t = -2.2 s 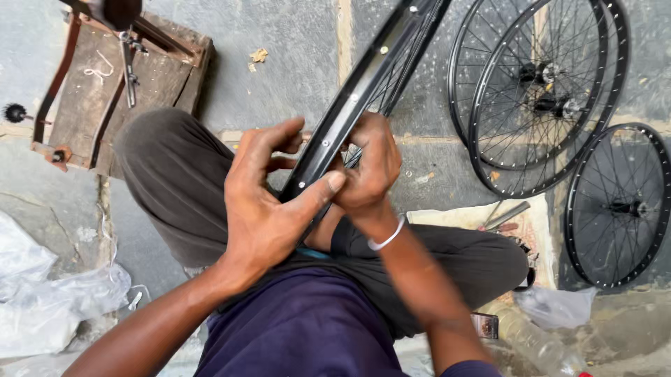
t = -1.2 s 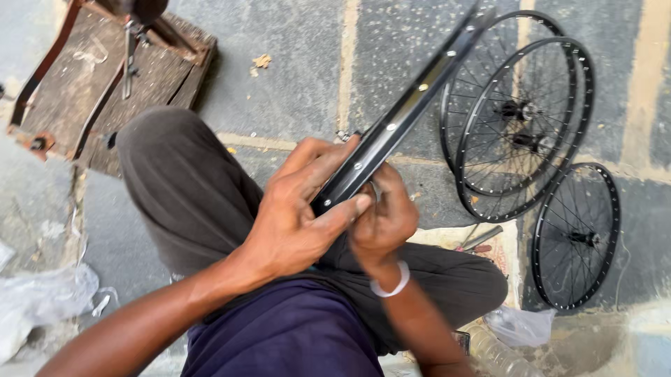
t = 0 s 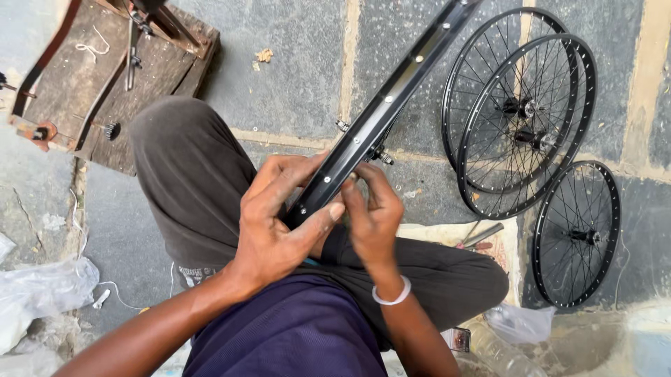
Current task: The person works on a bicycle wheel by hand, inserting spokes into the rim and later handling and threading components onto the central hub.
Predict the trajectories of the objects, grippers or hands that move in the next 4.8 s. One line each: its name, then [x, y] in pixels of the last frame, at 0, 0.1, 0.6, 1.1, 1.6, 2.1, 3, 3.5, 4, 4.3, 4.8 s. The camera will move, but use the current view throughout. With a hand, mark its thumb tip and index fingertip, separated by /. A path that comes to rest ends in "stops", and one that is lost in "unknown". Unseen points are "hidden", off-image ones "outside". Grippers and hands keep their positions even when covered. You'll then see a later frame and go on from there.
black spoked bicycle wheel: [375, 124] [371, 125] [373, 119] [375, 123] [394, 131] [373, 152] [382, 137] [405, 144] [432, 156] [429, 154] [410, 139]
round silver spoke wrench: hidden hidden hidden hidden hidden [409, 157] [444, 150] [456, 148] [435, 136] [436, 130] [440, 122]
left hand: [337, 210]/[322, 153] [335, 208]/[314, 156] [338, 208]/[319, 176] [340, 214]/[331, 160] [348, 239]/[332, 178] [344, 182]/[351, 141] [354, 210]/[335, 171] [434, 159]/[422, 124] [393, 165]/[389, 120] [417, 149]/[387, 134] [369, 101]/[369, 115]
right hand: [345, 182]/[349, 160] [343, 198]/[339, 157] [340, 194]/[335, 163] [344, 197]/[358, 156] [360, 178]/[369, 157] [404, 173]/[407, 158] [351, 193]/[364, 173] [463, 156]/[454, 152] [445, 136]/[442, 133] [447, 132]/[439, 128] [449, 132]/[448, 127]

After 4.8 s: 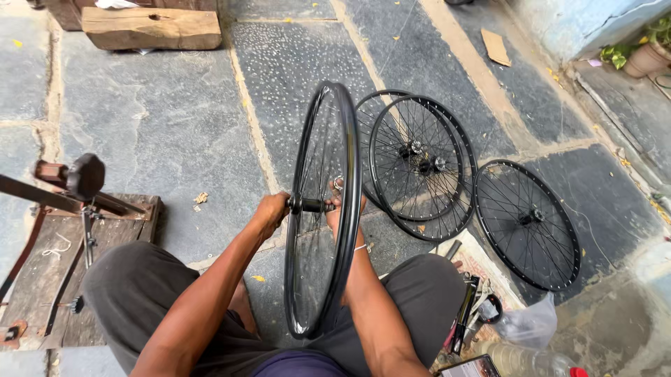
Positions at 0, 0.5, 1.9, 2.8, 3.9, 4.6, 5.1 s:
black spoked bicycle wheel: [317, 205] [318, 218] [200, 68] [170, 198] stops
black spoked bicycle wheel: [428, 165] [428, 165] hidden [441, 145] [251, 225] [273, 245] [279, 233]
round silver spoke wrench: [340, 183] hidden [431, 185] [402, 200] [501, 281] [376, 249] [331, 217]
left hand: [285, 197]/[291, 207] [285, 200]/[285, 211] [174, 146]/[178, 149] [448, 142]/[439, 131] [245, 208]/[238, 193] [273, 247]/[252, 212] [292, 239]/[275, 210]
right hand: [351, 186]/[347, 183] [347, 181]/[339, 180] [450, 188]/[432, 187] [419, 208]/[404, 201] [524, 302]/[497, 291] [388, 260]/[378, 254] [340, 210]/[331, 212]

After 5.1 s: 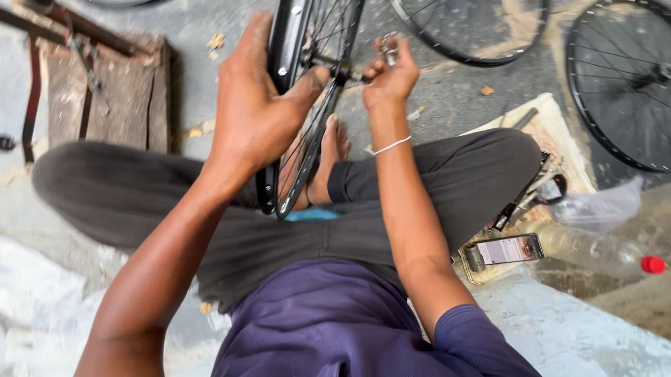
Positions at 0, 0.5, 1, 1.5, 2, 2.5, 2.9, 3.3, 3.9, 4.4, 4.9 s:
black spoked bicycle wheel: [320, 68] [323, 67] [335, 80] [329, 79] [332, 76] [305, 60] [269, 60] [259, 54] [235, 107] [228, 137] [236, 141]
round silver spoke wrench: [390, 49] [378, 48] [394, 67] [397, 57] [395, 61] [266, 121] [217, 133] [228, 137] [343, 85] [346, 120] [343, 121]
left hand: [320, 69]/[293, 18] [313, 90]/[274, 39] [297, 159]/[271, 140] [292, 196]/[236, 147] [275, 160]/[249, 128] [201, 151]/[193, 122] [145, 155]/[142, 133] [152, 159]/[153, 142] [129, 151]/[149, 150] [69, 154]/[96, 150] [72, 150]/[98, 149]
right hand: [404, 38]/[390, 41] [394, 43]/[382, 51] [410, 45]/[397, 51] [411, 46]/[395, 55] [409, 40]/[398, 46] [257, 139]/[268, 117] [212, 155]/[222, 120] [225, 151]/[236, 129] [349, 88]/[351, 87] [352, 114]/[349, 120] [350, 115]/[346, 122]

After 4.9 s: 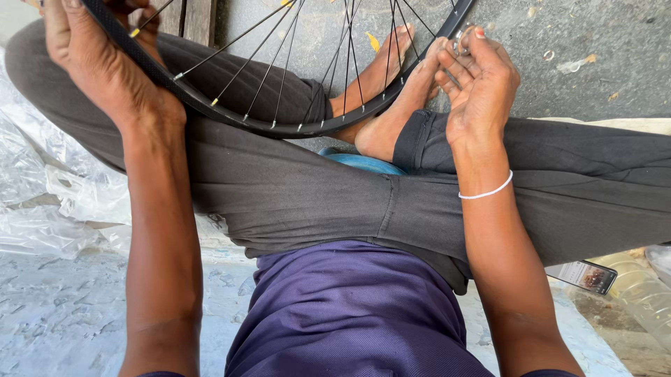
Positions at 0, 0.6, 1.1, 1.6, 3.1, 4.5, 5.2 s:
black spoked bicycle wheel: [304, 31] outside outside outside outside outside outside
round silver spoke wrench: [465, 41] [376, 24] [261, 3] outside [170, 19] [160, 28] [167, 28]
left hand: outside outside outside outside [111, 19]/[143, 4] [97, 21]/[132, 27] [103, 24]/[134, 29]
right hand: [481, 35]/[468, 42] [471, 34]/[470, 35] [247, 25]/[265, 6] [178, 1]/outside [168, 42]/[174, 2] [164, 48]/[170, 6] [150, 24]/outside

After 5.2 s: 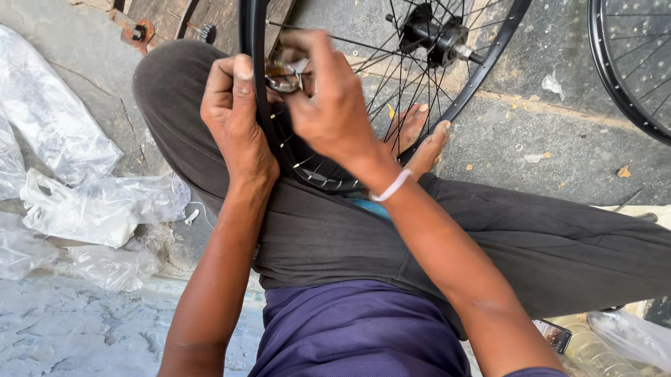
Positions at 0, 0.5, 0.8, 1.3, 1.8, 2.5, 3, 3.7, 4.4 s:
black spoked bicycle wheel: [430, 38] [425, 33] [428, 34] [431, 36] [449, 46] [430, 42] [440, 36] [441, 39] [465, 48]
round silver spoke wrench: [282, 79] [272, 78] [274, 76] [276, 75] [303, 89] [352, 124] [295, 114] [300, 110] [349, 66]
left hand: [241, 66]/[254, 73] [234, 69]/[249, 73] [237, 65]/[249, 71] [242, 74]/[254, 77] [251, 47]/[263, 24] [261, 109]/[273, 96] [257, 106]/[270, 113] [262, 105]/[271, 112] [259, 77]/[262, 51]
right hand: [270, 73]/[280, 35] [280, 106]/[272, 50] [272, 98]/[264, 51] [286, 91]/[290, 78] [301, 82]/[299, 63] [355, 147]/[365, 124] [308, 141]/[298, 91] [310, 133]/[307, 104] [340, 92]/[366, 51]

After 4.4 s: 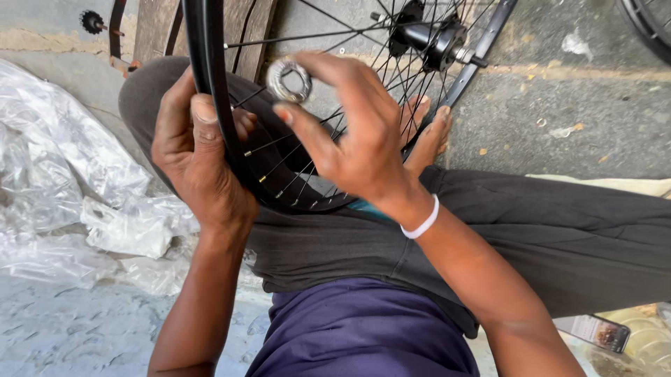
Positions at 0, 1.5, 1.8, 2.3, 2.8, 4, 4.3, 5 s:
black spoked bicycle wheel: [424, 38] [422, 44] [421, 45] [427, 37] [426, 36] [425, 44] [424, 54] [453, 48]
round silver spoke wrench: [288, 82] [250, 104] [258, 99] [258, 99] [257, 91] [271, 101] [336, 95] [297, 117]
left hand: [202, 107]/[211, 79] [203, 99]/[230, 92] [213, 96]/[231, 87] [209, 93]/[234, 114] [210, 95]/[226, 100] [231, 96]/[229, 73] [232, 53]/outside [252, 112]/[264, 99]
right hand: [284, 110]/[304, 63] [266, 136]/[249, 77] [282, 128]/[261, 76] [266, 103]/[253, 46] [268, 110]/[272, 57] [275, 141]/[273, 103] [325, 114]/[353, 91] [307, 112]/[295, 67]

